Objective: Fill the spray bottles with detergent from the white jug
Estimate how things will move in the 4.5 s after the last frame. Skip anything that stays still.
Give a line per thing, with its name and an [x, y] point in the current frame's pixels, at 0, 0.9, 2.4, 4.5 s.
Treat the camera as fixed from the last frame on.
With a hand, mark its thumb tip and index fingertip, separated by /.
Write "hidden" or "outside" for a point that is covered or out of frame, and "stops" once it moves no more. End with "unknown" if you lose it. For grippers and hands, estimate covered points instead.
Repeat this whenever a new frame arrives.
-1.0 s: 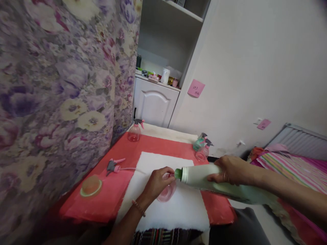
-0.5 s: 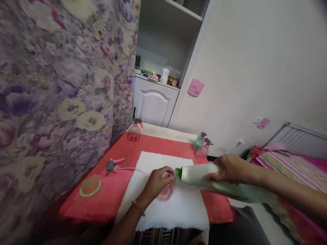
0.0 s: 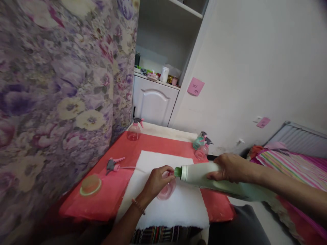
white detergent jug: [225, 180] [224, 180] [182, 153] [180, 153]
right hand: [208, 176]/[221, 176] [207, 175]/[220, 176] [193, 147]/[192, 158] unknown

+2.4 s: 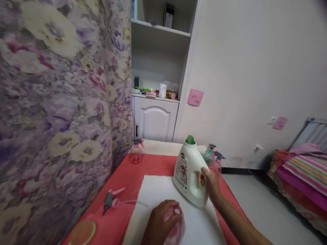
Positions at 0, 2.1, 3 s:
gray and pink spray head with tube: [111, 200] hidden [127, 205]

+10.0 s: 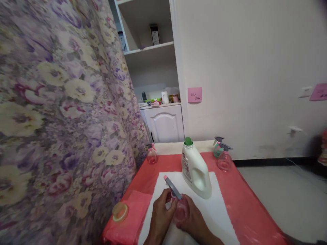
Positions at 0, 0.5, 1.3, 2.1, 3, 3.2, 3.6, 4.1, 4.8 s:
clear pink spray bottle: [181, 210] [201, 226] [211, 228] [211, 227] [212, 226] [212, 225] [212, 225] [210, 224] [207, 234]
gray and pink spray head with tube: [173, 189] [191, 197] [198, 198] [197, 198] [198, 197] [198, 197] [198, 198] [199, 196] [200, 200]
left hand: [177, 199]/[178, 195] [194, 211]/[195, 206] [199, 212]/[203, 199] [202, 209]/[202, 200] [203, 209]/[203, 199] [204, 208]/[202, 198] [203, 209]/[201, 199] [203, 209]/[201, 200] [201, 215]/[199, 201]
right hand: [177, 221]/[181, 195] [195, 229]/[196, 205] [208, 218]/[204, 199] [208, 213]/[205, 201] [206, 237]/[203, 205] [207, 237]/[203, 204] [206, 238]/[203, 205] [207, 236]/[204, 204] [201, 211]/[196, 205]

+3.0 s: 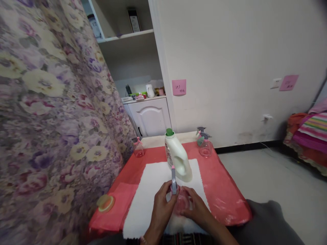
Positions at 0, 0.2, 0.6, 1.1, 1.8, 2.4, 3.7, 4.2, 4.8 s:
gray and pink spray head with tube: [174, 182] [174, 181] [175, 182] [175, 181] [176, 184] [176, 184] [177, 182] [175, 176] [170, 175]
right hand: [181, 213]/[181, 188] [182, 214]/[181, 188] [181, 214]/[181, 188] [182, 212]/[182, 187] [177, 193]/[173, 188] [176, 194]/[176, 190] [182, 214]/[185, 190] [179, 215]/[183, 185] [195, 194]/[183, 190]

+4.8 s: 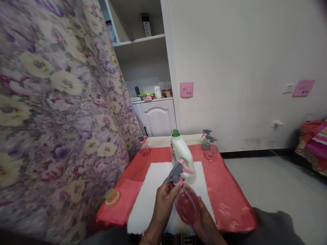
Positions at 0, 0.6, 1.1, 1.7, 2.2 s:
clear pink spray bottle: [188, 205] [190, 215] [183, 201] [183, 208] [185, 214]
gray and pink spray head with tube: [176, 174] [179, 180] [168, 178] [171, 179] [173, 181]
left hand: [181, 184]/[182, 178] [185, 190]/[186, 185] [176, 184]/[175, 180] [178, 187]/[179, 181] [180, 190]/[182, 184]
right hand: [199, 195]/[187, 190] [191, 194]/[178, 208] [193, 193]/[180, 194] [191, 195]/[173, 210] [191, 196]/[174, 206]

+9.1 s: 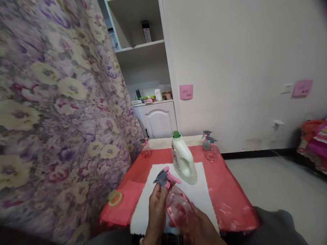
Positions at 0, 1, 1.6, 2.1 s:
gray and pink spray head with tube: [163, 178] [171, 180] stops
left hand: [168, 187]/[169, 177] [173, 192]/[177, 184] stops
right hand: [188, 200]/[173, 208] [190, 198]/[172, 219] [191, 198]/[176, 225] [191, 198]/[172, 218]

